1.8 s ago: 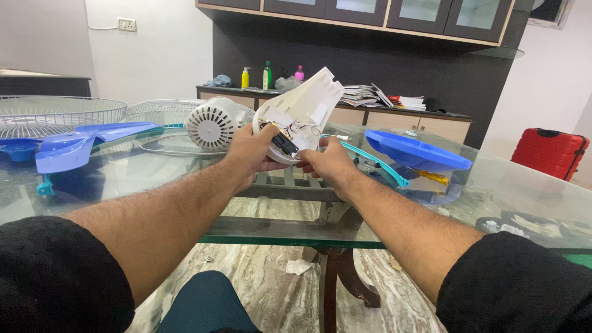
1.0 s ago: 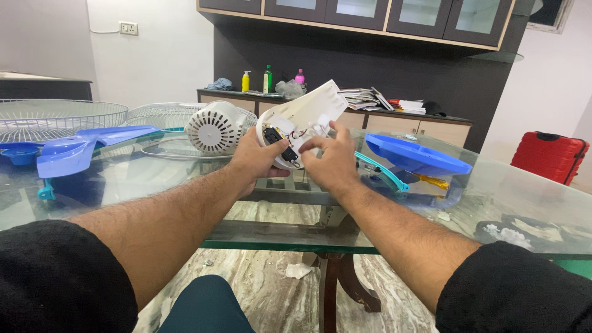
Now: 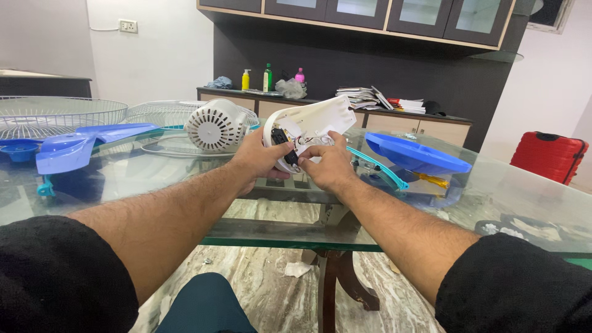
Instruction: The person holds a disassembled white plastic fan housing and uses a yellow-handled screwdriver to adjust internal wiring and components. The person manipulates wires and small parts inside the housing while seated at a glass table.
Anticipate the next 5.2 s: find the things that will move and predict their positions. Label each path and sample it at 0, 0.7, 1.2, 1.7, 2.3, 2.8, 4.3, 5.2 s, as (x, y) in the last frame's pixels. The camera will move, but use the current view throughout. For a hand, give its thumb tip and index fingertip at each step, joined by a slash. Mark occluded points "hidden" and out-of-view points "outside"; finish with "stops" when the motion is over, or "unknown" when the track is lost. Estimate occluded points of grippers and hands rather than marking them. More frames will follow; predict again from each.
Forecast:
white plastic fan housing: (306, 129) (307, 128) (305, 129) (296, 125) (271, 111) (277, 111) stops
left hand: (290, 144)/(285, 136) (290, 140)/(286, 136) (286, 137)/(284, 134) (277, 132)/(276, 131) (250, 123)/(254, 125) (256, 124)/(258, 124) stops
right hand: (301, 165)/(302, 160) (300, 164)/(302, 159) (302, 160)/(303, 155) (378, 135)/(378, 130) (322, 171)/(315, 167) (316, 172)/(311, 171) (320, 174)/(322, 166) (336, 168)/(333, 166)

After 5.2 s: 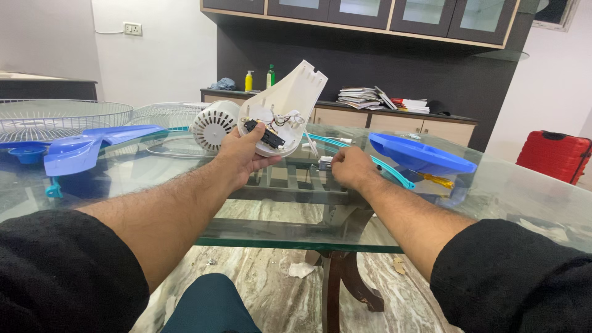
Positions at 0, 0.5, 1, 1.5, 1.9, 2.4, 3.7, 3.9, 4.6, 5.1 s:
white plastic fan housing: (281, 113) (282, 111) (282, 111) (282, 112) (282, 112) (282, 113) (282, 115) (283, 116) (306, 125) (308, 127)
left hand: (261, 125)/(260, 126) (263, 124)/(264, 125) (263, 125)/(262, 127) (263, 124)/(263, 125) (263, 123)/(264, 126) (262, 125)/(262, 126) (263, 127)/(262, 128) (264, 128)/(264, 130) (287, 136)/(283, 130) (287, 135)/(284, 129)
right hand: (337, 167)/(335, 166) (371, 164)/(372, 153) (392, 152)/(390, 144) (380, 165)/(381, 157) (381, 165)/(375, 152) (381, 162)/(374, 154) (363, 173)/(366, 172) (362, 173)/(365, 172) (285, 122)/(286, 120) (279, 124)/(280, 124)

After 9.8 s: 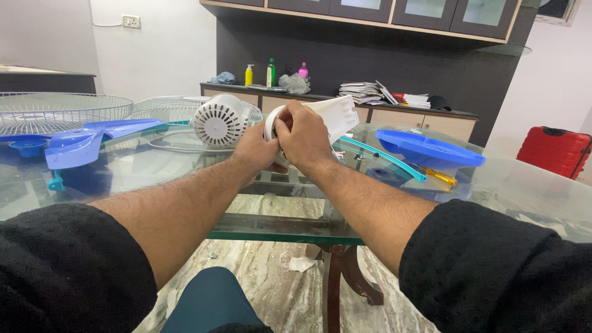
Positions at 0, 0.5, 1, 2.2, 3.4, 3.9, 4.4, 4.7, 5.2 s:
white plastic fan housing: (311, 124) (310, 124) (310, 123) (310, 124) (308, 130) (299, 120) (296, 118) (289, 112) (287, 109)
left hand: (285, 135)/(287, 126) (285, 136)/(288, 126) (285, 135)/(286, 126) (287, 136)/(287, 126) (289, 136)/(283, 133) (279, 127)/(278, 127) (275, 125)/(273, 126) (270, 121)/(271, 125) (266, 122)/(267, 127)
right hand: (278, 121)/(283, 121) (278, 124)/(282, 121) (279, 123)/(282, 121) (278, 121)/(282, 121) (359, 168)/(354, 156) (363, 165)/(357, 154) (362, 168)/(355, 162) (361, 167)/(360, 159) (365, 170)/(360, 168)

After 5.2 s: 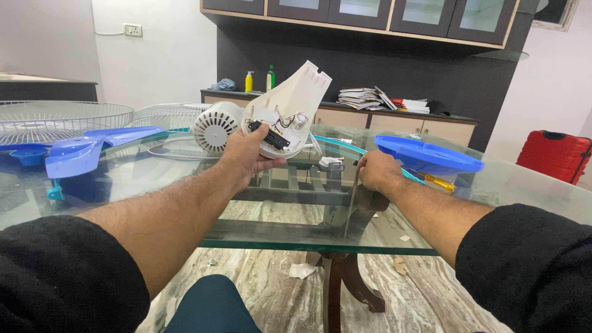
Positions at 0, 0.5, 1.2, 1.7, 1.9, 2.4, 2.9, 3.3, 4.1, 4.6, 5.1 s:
white plastic fan housing: (284, 114) (285, 115) (288, 117) (290, 118) (293, 121) (295, 120) (296, 122) (299, 124) (301, 126) (305, 129) (305, 129)
left hand: (264, 127)/(265, 132) (265, 127)/(269, 132) (267, 127)/(271, 136) (270, 126)/(272, 132) (272, 128)/(273, 129) (275, 129)/(277, 132) (278, 129)/(280, 133) (279, 131)/(280, 133) (281, 132)/(281, 134) (286, 136)/(286, 135) (286, 135)/(285, 135)
right hand: (363, 173)/(358, 171) (361, 159)/(361, 161) (360, 153)/(357, 147) (312, 131)/(312, 125) (299, 145)/(300, 142) (295, 158)/(300, 156) (303, 152)/(304, 150) (298, 160)/(297, 157) (299, 166)/(297, 162) (299, 169)/(298, 168) (298, 170)/(303, 168)

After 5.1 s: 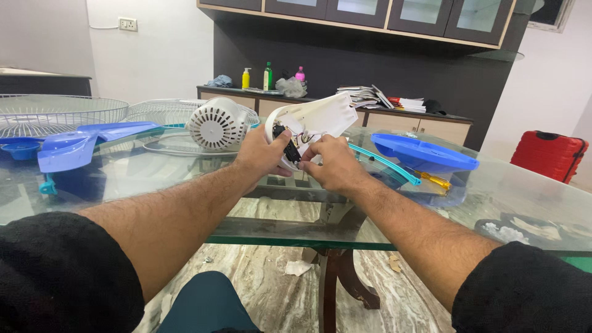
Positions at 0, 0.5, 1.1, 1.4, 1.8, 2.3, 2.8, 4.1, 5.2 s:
right hand: (301, 168)/(305, 166) (300, 174)/(307, 172) (301, 171)/(307, 167) (312, 151)/(319, 153) (303, 157)/(307, 155) (303, 154)/(306, 154) (304, 162)/(304, 159) (298, 170)/(304, 167) (296, 171)/(304, 172)

